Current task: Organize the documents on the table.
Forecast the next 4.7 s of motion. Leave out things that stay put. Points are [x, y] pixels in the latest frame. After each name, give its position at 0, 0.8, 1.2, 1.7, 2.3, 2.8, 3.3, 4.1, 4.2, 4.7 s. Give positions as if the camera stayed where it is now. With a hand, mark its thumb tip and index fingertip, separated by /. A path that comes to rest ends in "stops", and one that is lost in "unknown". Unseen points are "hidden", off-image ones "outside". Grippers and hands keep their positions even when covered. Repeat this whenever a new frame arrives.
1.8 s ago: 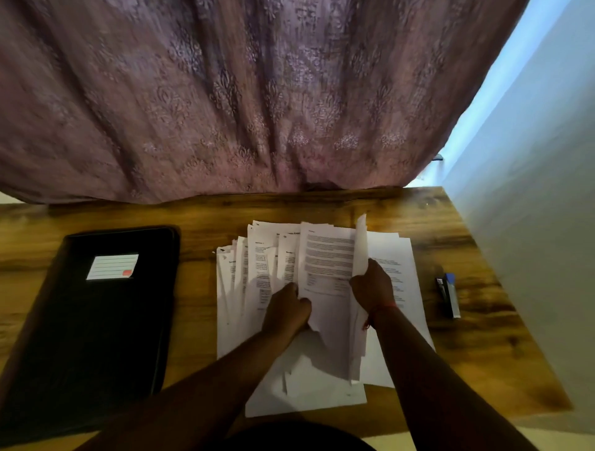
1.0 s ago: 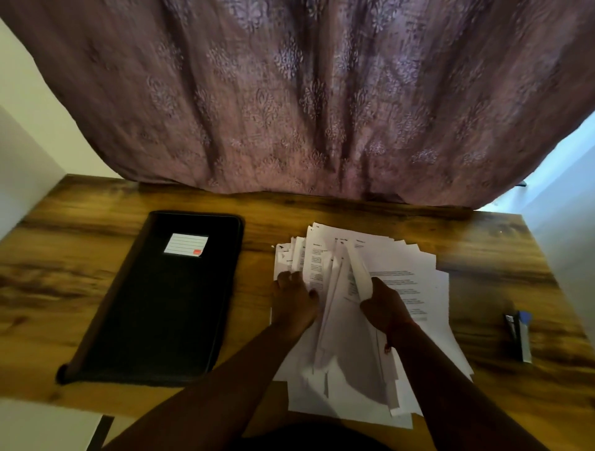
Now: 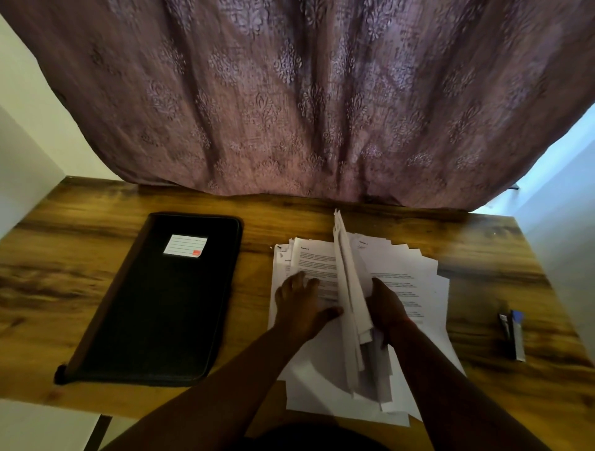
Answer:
sheaf of printed pages: [379, 344] [380, 342] [370, 318] [379, 344] [370, 320] stops
left hand: [339, 308]/[316, 278] [347, 301]/[333, 264] [318, 288]/[308, 273] [325, 280]/[325, 267] [306, 288]/[285, 264] [312, 291]/[305, 286] [307, 291]/[300, 282] [309, 295]/[301, 286] [310, 296]/[302, 288] [317, 297]/[308, 293]

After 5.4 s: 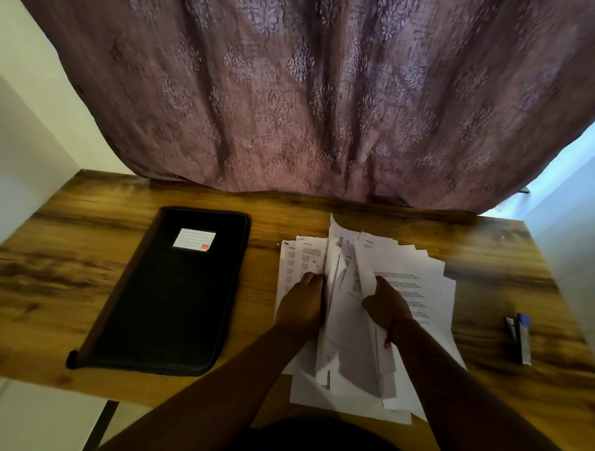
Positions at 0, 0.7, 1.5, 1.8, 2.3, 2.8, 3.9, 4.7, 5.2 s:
sheaf of printed pages: [375, 318] [382, 315] [390, 300] [357, 311] [348, 296] [361, 221] [362, 235] [358, 234] [355, 224]
loose pile of printed papers: [351, 323] [359, 340] stops
left hand: [330, 295]/[327, 281] [324, 219]/[319, 202] [309, 282]/[309, 271] [308, 276]/[312, 290] [312, 264]/[306, 243] [312, 210]/[312, 198] [326, 200]/[329, 194] [325, 216]/[329, 209] [318, 208]/[323, 201]
right hand: [363, 300]/[370, 280] [372, 293]/[374, 278] [376, 280]/[379, 260] [300, 312]/[300, 304] [383, 271]/[387, 264] [392, 233]/[400, 214] [394, 221]/[407, 204] [383, 236]/[389, 230] [381, 234]/[386, 225]

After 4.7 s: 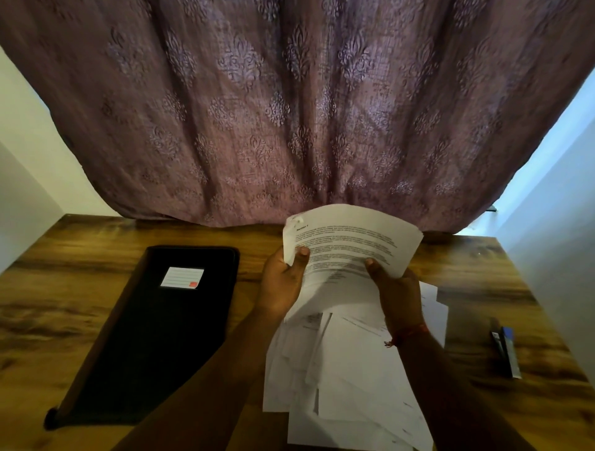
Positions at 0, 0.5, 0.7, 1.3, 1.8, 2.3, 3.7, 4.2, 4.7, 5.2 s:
sheaf of printed pages: [342, 260] [338, 252] [336, 259] [336, 261] [334, 254] [331, 255] [332, 264] [333, 275] [327, 272] [328, 270]
left hand: [309, 247]/[313, 239] [302, 239]/[306, 232] [299, 236]/[299, 226] [289, 213]/[300, 211] [304, 238]/[305, 232] [300, 244]/[305, 237] [293, 240]/[296, 237] [302, 253]/[306, 244] [299, 255]/[303, 249] [279, 245]/[285, 241]
right hand: [365, 261]/[370, 255] [363, 259]/[367, 250] [364, 258]/[368, 248] [378, 222]/[380, 214] [357, 249]/[363, 237] [351, 259]/[353, 256] [364, 251]/[366, 242] [358, 264]/[363, 258] [350, 265]/[353, 264] [358, 260]/[359, 253]

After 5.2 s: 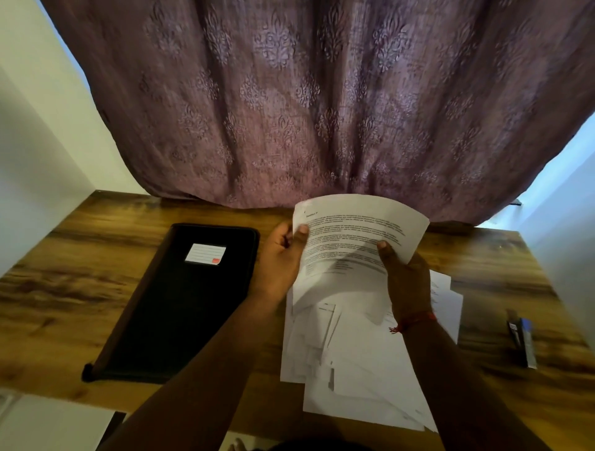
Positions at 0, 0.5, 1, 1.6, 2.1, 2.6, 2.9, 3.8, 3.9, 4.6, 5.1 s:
left hand: [306, 222]/[310, 220] [308, 211]/[315, 201] [310, 205]/[318, 209] [327, 217]/[322, 210] [326, 218]/[331, 217] [327, 226]/[333, 219] [329, 230]/[334, 225] [316, 227]/[327, 227] [320, 227]/[330, 228] [330, 237]/[335, 232] [327, 232]/[332, 230]
right hand: [381, 242]/[382, 236] [393, 234]/[394, 225] [389, 235]/[391, 224] [394, 221]/[394, 218] [390, 233]/[395, 221] [384, 246]/[388, 239] [384, 251]/[386, 248] [387, 251]/[384, 248] [385, 255]/[383, 251] [381, 254]/[382, 253] [382, 258]/[386, 255]

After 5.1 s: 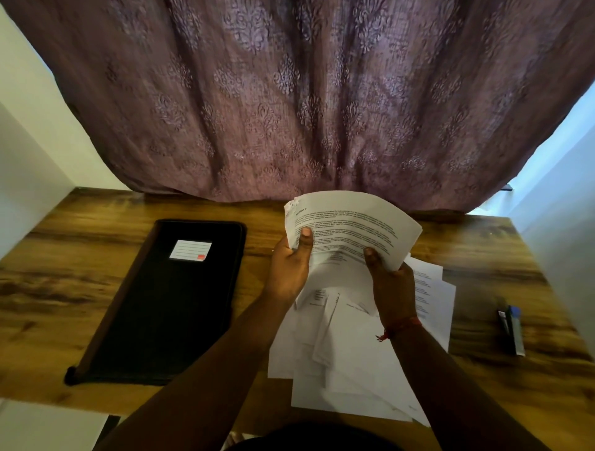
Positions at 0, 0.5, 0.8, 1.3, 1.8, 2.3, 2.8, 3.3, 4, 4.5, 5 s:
sheaf of printed pages: [346, 244] [345, 241] [347, 243] [344, 240] [351, 243] [352, 231] [363, 262] [396, 279] [391, 246] [415, 246] [412, 247]
left hand: [309, 226]/[315, 224] [313, 227]/[318, 224] [313, 231]/[318, 225] [313, 229]/[318, 227] [317, 233]/[320, 232] [310, 222]/[321, 226] [332, 239]/[338, 238] [364, 260]/[357, 251] [363, 254]/[349, 239] [371, 200]/[378, 182] [364, 206]/[371, 195]
right hand: [367, 251]/[372, 247] [366, 249]/[370, 246] [367, 249]/[372, 248] [369, 249]/[372, 247] [373, 252]/[373, 250] [379, 240]/[378, 237] [391, 260]/[386, 255] [428, 272]/[419, 270] [409, 267]/[413, 262] [467, 212]/[477, 192] [468, 210]/[464, 202]

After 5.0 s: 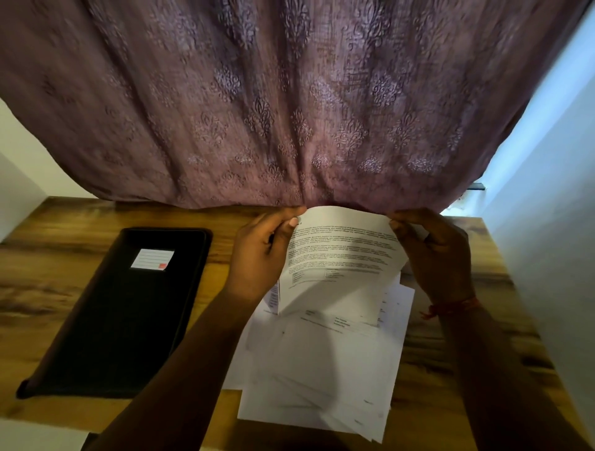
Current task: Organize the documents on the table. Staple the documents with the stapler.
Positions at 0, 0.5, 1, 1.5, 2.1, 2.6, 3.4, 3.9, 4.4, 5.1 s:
sheaf of printed pages: [340, 260] [338, 261] [329, 255] [329, 254] [329, 248] [327, 249] [328, 252] [339, 290] [372, 303] [364, 305]
blue and silver stapler: [470, 338] [470, 338] [470, 338] [470, 338] [470, 338] [470, 338] [470, 338] [470, 338] [470, 338] [469, 311]
left hand: [290, 219]/[300, 207] [299, 234]/[300, 222] [297, 245]/[295, 235] [296, 247]/[290, 239] [298, 251]/[291, 242] [296, 249]/[288, 239] [297, 253]/[292, 240] [314, 269]/[318, 263] [340, 283]/[340, 271] [329, 292]/[316, 276]
right hand: [396, 220]/[393, 212] [373, 248]/[381, 229] [354, 264]/[360, 251] [350, 266]/[357, 259] [346, 264]/[355, 257] [345, 266]/[353, 258] [343, 270]/[350, 264] [366, 287]/[364, 275] [455, 299]/[470, 297] [472, 291]/[469, 285]

